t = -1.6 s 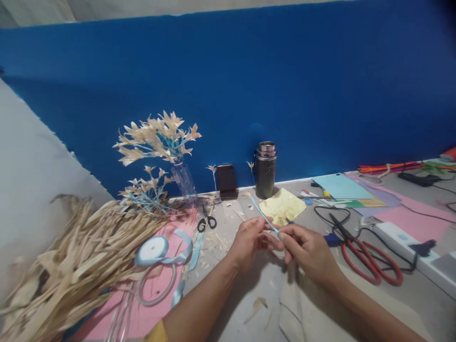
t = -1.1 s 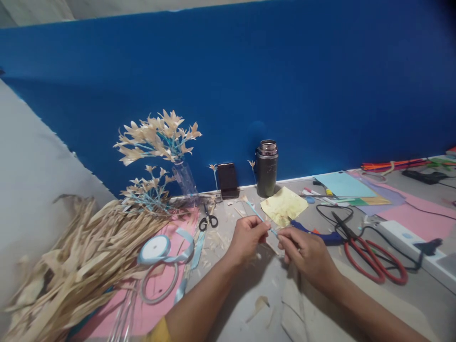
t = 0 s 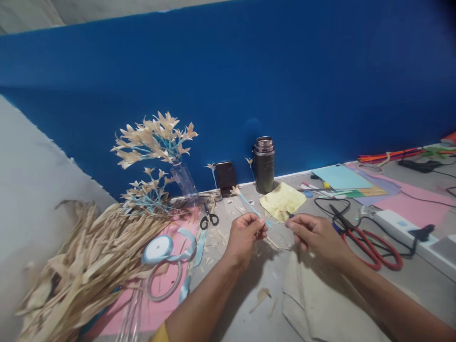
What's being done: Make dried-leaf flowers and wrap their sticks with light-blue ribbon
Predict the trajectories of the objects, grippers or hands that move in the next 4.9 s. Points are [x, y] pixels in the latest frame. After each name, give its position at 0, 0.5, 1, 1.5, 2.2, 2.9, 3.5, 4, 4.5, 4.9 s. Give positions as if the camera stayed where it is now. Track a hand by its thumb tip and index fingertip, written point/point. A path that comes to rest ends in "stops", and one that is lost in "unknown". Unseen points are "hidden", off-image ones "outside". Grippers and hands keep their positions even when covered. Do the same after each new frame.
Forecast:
dried-leaf flower with ribbon-wrapped stick: [249, 205] [248, 200] [255, 195] [251, 193] [251, 193] [252, 193] [252, 193] [253, 192] [259, 194] [268, 201]
blue hot glue gun: [335, 226] [335, 226] [310, 224] [314, 219] [294, 220] [295, 221] [297, 220] [299, 222] [306, 229] [305, 233]
left hand: [268, 217]/[261, 225] [264, 211]/[258, 217] [270, 203]/[261, 206] [267, 201]/[260, 206] [269, 201]/[265, 208] [269, 204]/[264, 210] [268, 204]/[264, 211] [268, 204]/[263, 209] [270, 206]/[267, 208] [277, 213]/[273, 215]
right hand: [286, 222]/[289, 235] [318, 242]/[318, 235] [326, 224]/[309, 222] [321, 222]/[309, 217] [301, 228]/[291, 223] [302, 229]/[292, 223] [302, 227]/[293, 223] [306, 228]/[297, 226] [315, 230]/[302, 225] [282, 214]/[282, 223]

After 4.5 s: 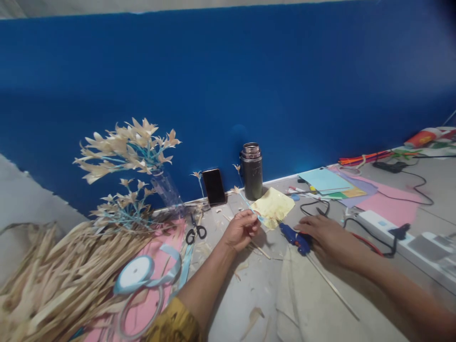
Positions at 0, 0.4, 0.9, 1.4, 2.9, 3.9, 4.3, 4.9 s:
dried-leaf flower with ribbon-wrapped stick: [247, 204] [257, 211] [259, 217] [257, 210] [221, 241] [219, 220] [239, 204] [237, 216]
left hand: [258, 217]/[256, 218] [266, 224]/[262, 226] [267, 222]/[264, 227] [268, 212]/[265, 214] [239, 265]/[236, 275] [227, 258]/[227, 245] [236, 321]/[244, 319] [237, 297]/[247, 296]
right hand: [305, 238]/[292, 233] [271, 225]/[272, 234] [273, 228]/[277, 237] [277, 219]/[279, 228] [240, 274]/[244, 290] [236, 248]/[237, 258] [249, 234]/[251, 240] [247, 241]/[251, 246]

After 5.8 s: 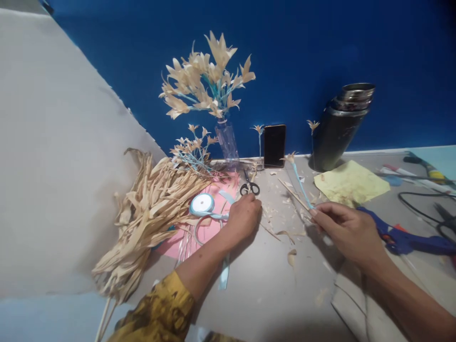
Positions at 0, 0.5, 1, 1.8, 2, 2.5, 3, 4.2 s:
dried-leaf flower with ribbon-wrapped stick: [299, 181] [300, 180] [300, 181] [300, 182] [300, 182] [301, 179] [327, 166] [303, 177]
left hand: [256, 210]/[259, 214] [260, 206]/[260, 213] [260, 208]/[262, 212] [258, 208]/[262, 211] [262, 206]/[262, 207] [268, 208]/[264, 206] [276, 179]/[280, 176] [308, 198]/[299, 197]
right hand: [313, 211]/[315, 220] [314, 210]/[315, 220] [314, 211]/[314, 219] [313, 210]/[314, 218] [314, 211]/[314, 219] [315, 210]/[316, 219] [333, 199]/[329, 208] [318, 208]/[315, 217]

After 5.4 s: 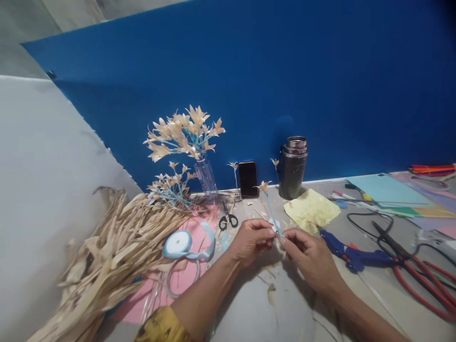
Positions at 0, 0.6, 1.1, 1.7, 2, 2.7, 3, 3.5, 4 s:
left hand: [279, 234]/[272, 233] [277, 238]/[272, 236] [280, 234]/[275, 236] [280, 229]/[278, 236] [280, 230]/[275, 235] [275, 228]/[276, 236] [281, 236]/[274, 236] [281, 237]/[274, 241] [283, 236]/[277, 241]

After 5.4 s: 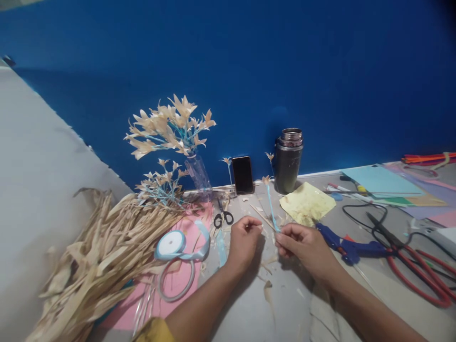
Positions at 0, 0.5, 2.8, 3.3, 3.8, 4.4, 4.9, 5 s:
dried-leaf flower with ribbon-wrapped stick: [271, 204] [265, 210] [231, 255] [234, 214] [222, 185] [220, 180] [221, 179] [224, 179]
left hand: [265, 227]/[261, 226] [274, 228]/[269, 235] [229, 253]/[236, 253] [240, 236]/[243, 243] [224, 205]/[226, 207] [222, 196]/[225, 198] [216, 196]/[221, 197] [216, 194]/[221, 194]
right hand: [275, 235]/[280, 243] [273, 243]/[275, 253] unknown

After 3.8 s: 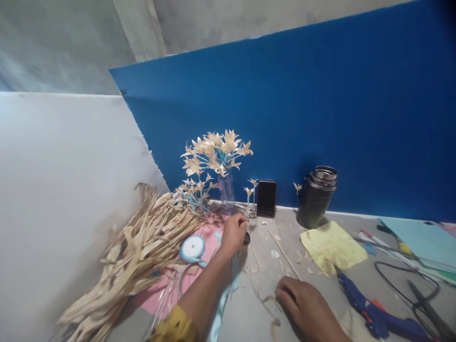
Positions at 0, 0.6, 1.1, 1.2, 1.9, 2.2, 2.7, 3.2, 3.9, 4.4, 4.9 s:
dried-leaf flower with bare stick: hidden hidden hidden hidden hidden [238, 201] [249, 208] [282, 252] [284, 284] [290, 272] [252, 283]
left hand: [245, 224]/[248, 227] [244, 213]/[246, 216] [239, 211]/[243, 213] [239, 210]/[243, 211] [244, 208]/[247, 209] [231, 198]/[233, 197] [243, 204]/[243, 204] [275, 243]/[277, 245] [270, 298]/[279, 309] [285, 291]/[288, 297] [262, 300]/[257, 317]
right hand: [281, 289]/[280, 301] [280, 294]/[280, 305] [281, 299]/[280, 306] [282, 300]/[279, 306] [281, 298]/[280, 306] [285, 281]/[283, 291] [288, 268]/[282, 258] [277, 289]/[284, 288] [290, 286]/[282, 285] [284, 291]/[278, 295] [270, 323]/[267, 337]

